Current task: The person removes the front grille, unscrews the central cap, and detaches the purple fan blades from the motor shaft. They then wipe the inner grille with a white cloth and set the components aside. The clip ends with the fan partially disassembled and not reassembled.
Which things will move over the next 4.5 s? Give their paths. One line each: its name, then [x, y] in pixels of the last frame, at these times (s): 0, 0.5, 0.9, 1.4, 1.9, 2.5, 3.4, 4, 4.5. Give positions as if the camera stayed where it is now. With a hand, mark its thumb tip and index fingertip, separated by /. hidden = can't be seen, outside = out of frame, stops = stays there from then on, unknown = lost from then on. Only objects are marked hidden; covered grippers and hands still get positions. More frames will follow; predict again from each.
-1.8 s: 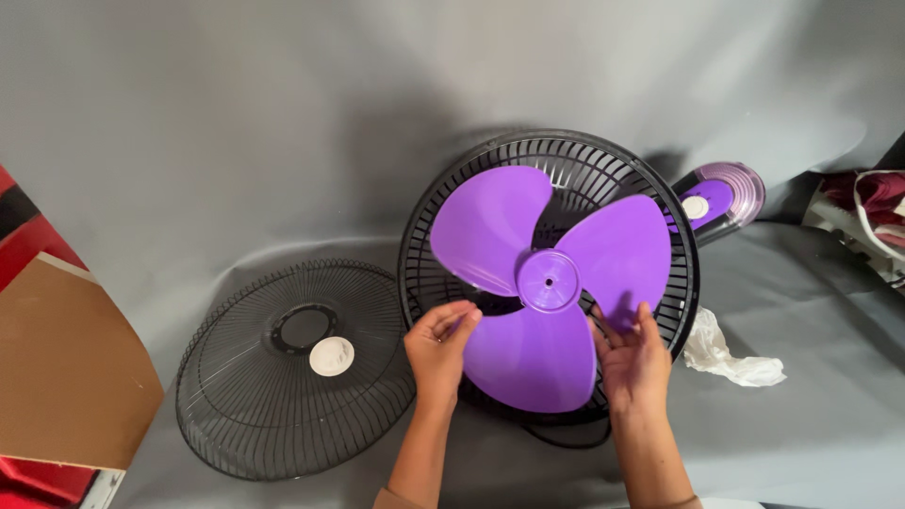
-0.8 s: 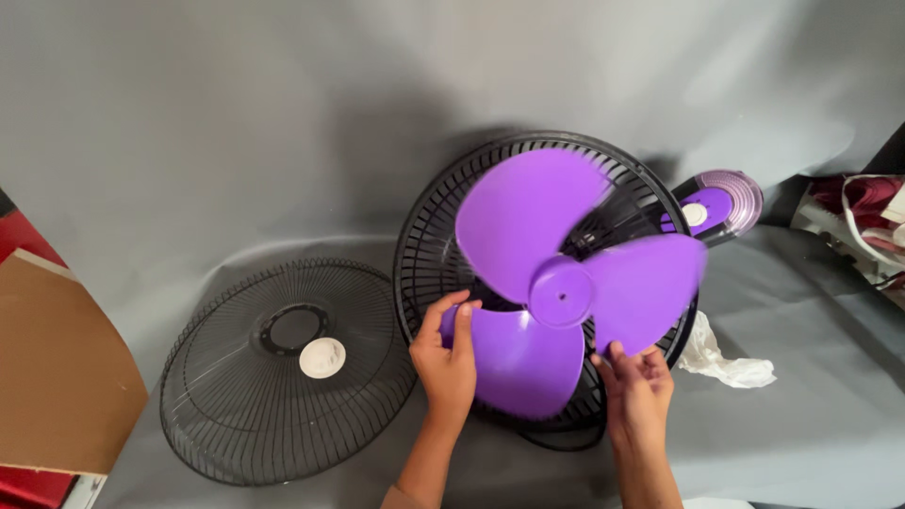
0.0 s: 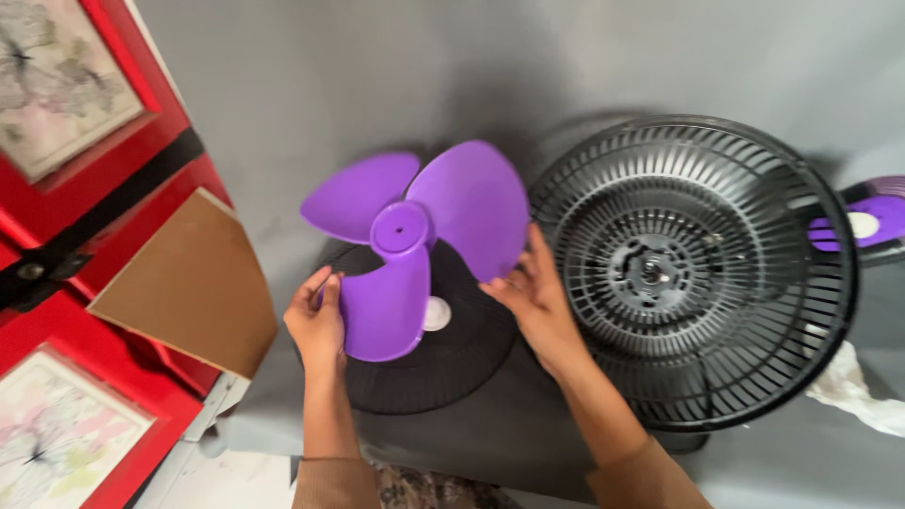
purple three-blade fan propeller: [400, 232] [387, 276] stops
left hand: [333, 279]/[328, 269] [321, 315]/[311, 305] [336, 308]/[319, 289] [608, 290]/[607, 256] [655, 337]/[658, 238] [539, 218]/[541, 201] [534, 236]/[538, 221] stops
right hand: [500, 284]/[531, 225] [451, 286]/[481, 268] [467, 327]/[479, 285] [665, 304]/[682, 280] [651, 299]/[670, 244] [648, 292]/[675, 238] [643, 283]/[683, 240] [648, 286]/[679, 239] [653, 293]/[670, 242]

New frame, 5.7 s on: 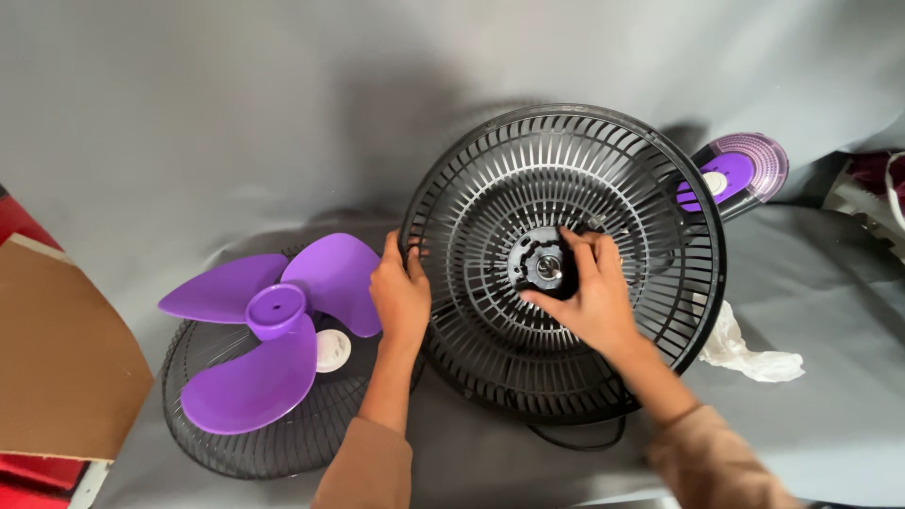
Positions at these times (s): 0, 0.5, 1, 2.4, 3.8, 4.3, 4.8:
left hand: [412, 251]/[411, 234] [416, 291]/[408, 270] [423, 308]/[411, 288] [426, 312]/[413, 290] [424, 313]/[413, 291] [423, 316]/[412, 294] [422, 315]/[411, 299]
right hand: [528, 297]/[558, 233] [532, 302]/[543, 244] [532, 288]/[563, 233] [516, 280]/[593, 223] [530, 289]/[576, 227] [524, 289]/[572, 231] [520, 297]/[538, 262]

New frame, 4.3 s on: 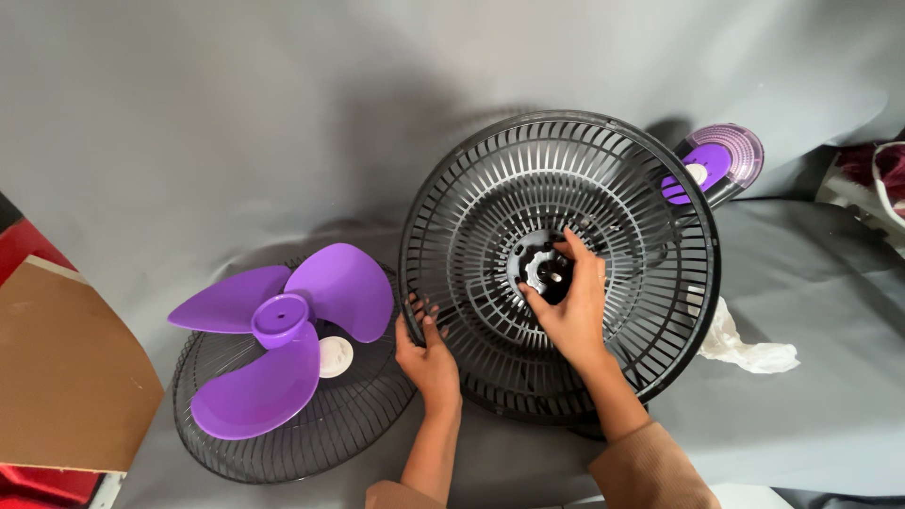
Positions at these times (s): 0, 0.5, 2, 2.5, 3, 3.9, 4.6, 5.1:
black plastic rear grille: [550, 266] [551, 268] [547, 270] [547, 268] [549, 267] [562, 235] [485, 203] [482, 208]
black ribbed lock nut: [547, 271] [547, 278] [288, 314] [292, 303] stops
black and purple fan motor body: [684, 185] [684, 185] [684, 185] [684, 185] [684, 185] [669, 198] [694, 234] [684, 241]
left hand: [427, 317]/[416, 296] [426, 317]/[415, 301] [455, 336]/[444, 318] [426, 332]/[440, 319] [424, 327]/[440, 315] [418, 306]/[445, 297] [391, 337]/[421, 315] [395, 341]/[423, 320]
right hand: [525, 287]/[569, 230] [521, 294]/[538, 260] [247, 339]/[229, 310] [559, 290]/[580, 270] [684, 323]/[674, 305] [577, 267]/[606, 227] [607, 289]/[631, 252] [619, 306]/[639, 271]

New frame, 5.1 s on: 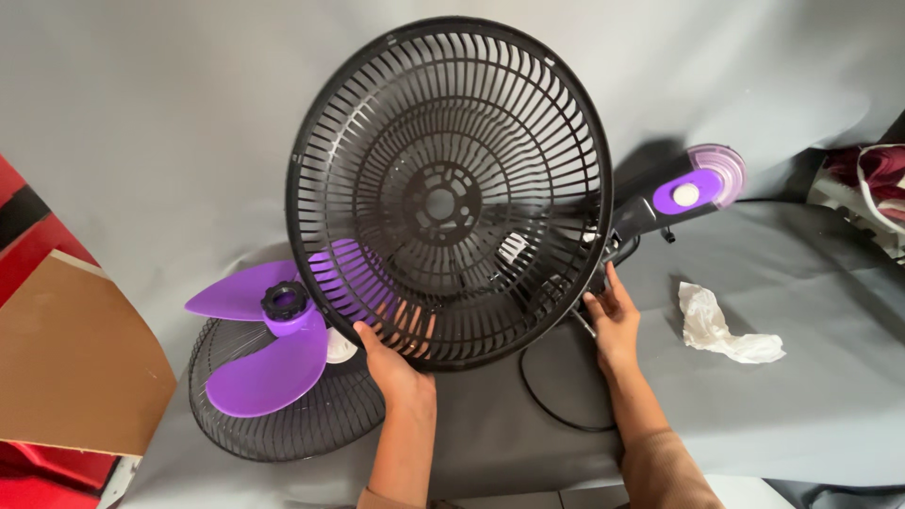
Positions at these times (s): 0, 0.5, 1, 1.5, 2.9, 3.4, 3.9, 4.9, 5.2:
black plastic rear grille: [443, 201] [443, 207] [494, 214] [467, 215] [433, 188] [431, 184] [427, 193] [421, 198] [413, 201]
white cloth: [723, 334] [702, 321] [518, 146] [483, 189] [503, 281] [482, 173] [481, 163] [524, 185] [509, 245]
black and purple fan motor body: [622, 225] [611, 241] stops
left hand: [356, 328]/[387, 309] [361, 330]/[387, 308] [379, 330]/[388, 311] [360, 331]/[373, 312] [348, 264]/[367, 233] [314, 286]/[356, 268] [351, 291]/[386, 286] [337, 290]/[370, 280] [325, 291]/[357, 275]
right hand: [587, 298]/[607, 264] [694, 334]/[690, 314] [486, 203]/[484, 153] [505, 246]/[481, 195] [498, 336]/[496, 295] [496, 220]/[478, 188] [476, 194]/[458, 164] [519, 188]/[512, 167] [512, 261]/[506, 241]

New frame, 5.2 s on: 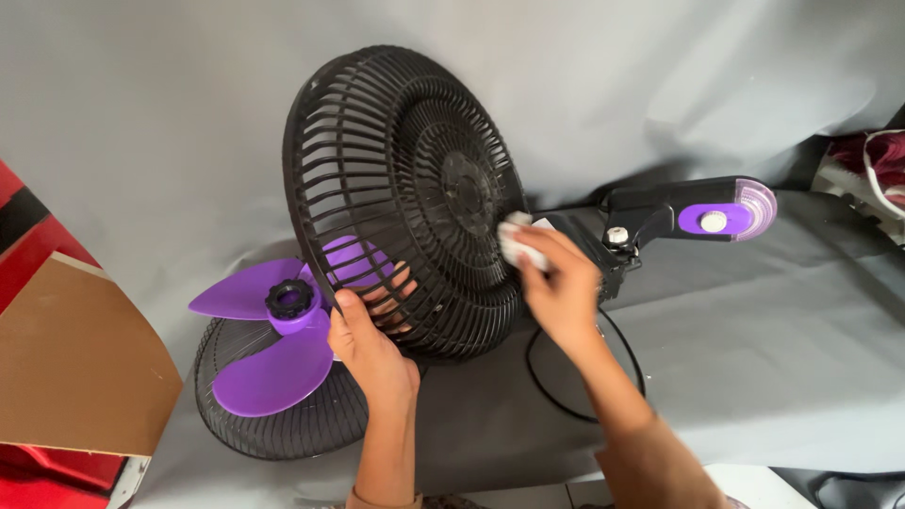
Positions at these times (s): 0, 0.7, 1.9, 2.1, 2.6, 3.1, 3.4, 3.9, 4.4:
black plastic rear grille: [427, 199] [421, 201] [422, 194] [428, 197] [424, 198] [405, 204] [401, 197] [446, 180] [518, 186]
white cloth: [519, 240] [599, 281] [559, 279] [523, 319] [598, 299] [547, 214] [561, 209] [672, 280] [657, 285]
left hand: [341, 292]/[372, 275] [346, 294]/[374, 277] [351, 295]/[384, 277] [354, 294]/[385, 277] [359, 296]/[391, 282] [338, 304]/[372, 287] [331, 306]/[365, 287] [347, 296]/[379, 275] [547, 352]/[514, 351]
right hand: [525, 257]/[520, 237] [597, 295]/[587, 285] [552, 308]/[547, 291] [530, 335]/[523, 320] [603, 295]/[610, 290] [537, 261]/[525, 238] [559, 262]/[554, 250] [657, 300]/[664, 273] [611, 271]/[606, 230]

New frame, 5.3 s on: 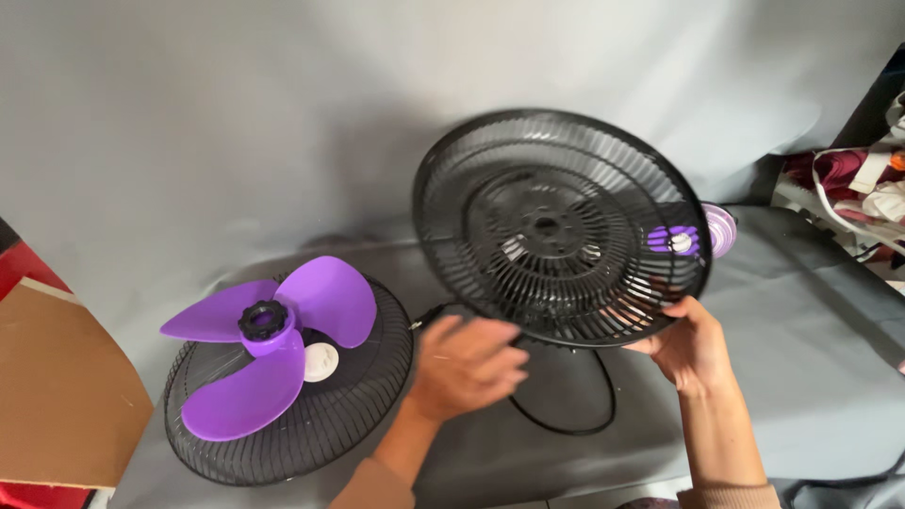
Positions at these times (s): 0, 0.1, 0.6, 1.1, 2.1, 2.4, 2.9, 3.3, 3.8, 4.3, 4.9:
black plastic rear grille: [552, 228] [570, 212] [551, 219] [516, 246] [532, 247] [513, 259] [507, 257] [499, 259] stops
black and purple fan motor body: [608, 250] [608, 250] [599, 244] [598, 240] [574, 198] [565, 201] stops
left hand: [508, 358]/[505, 334] [488, 336]/[464, 296] [522, 310]/[520, 271] [522, 306]/[513, 241] [491, 309]/[476, 268] [492, 315]/[470, 275] [488, 313]/[465, 281] [478, 310]/[459, 283] [469, 288]/[477, 272] [476, 288]/[483, 273] [478, 292]/[485, 279]
right hand: [666, 301]/[634, 279] [675, 301]/[643, 276] [673, 311]/[641, 276] [658, 319]/[625, 284] [673, 333]/[650, 299] [648, 337]/[628, 294] [641, 321]/[603, 276] [631, 306]/[606, 263] [654, 202]/[643, 200] [612, 322]/[633, 266] [624, 288]/[629, 252]

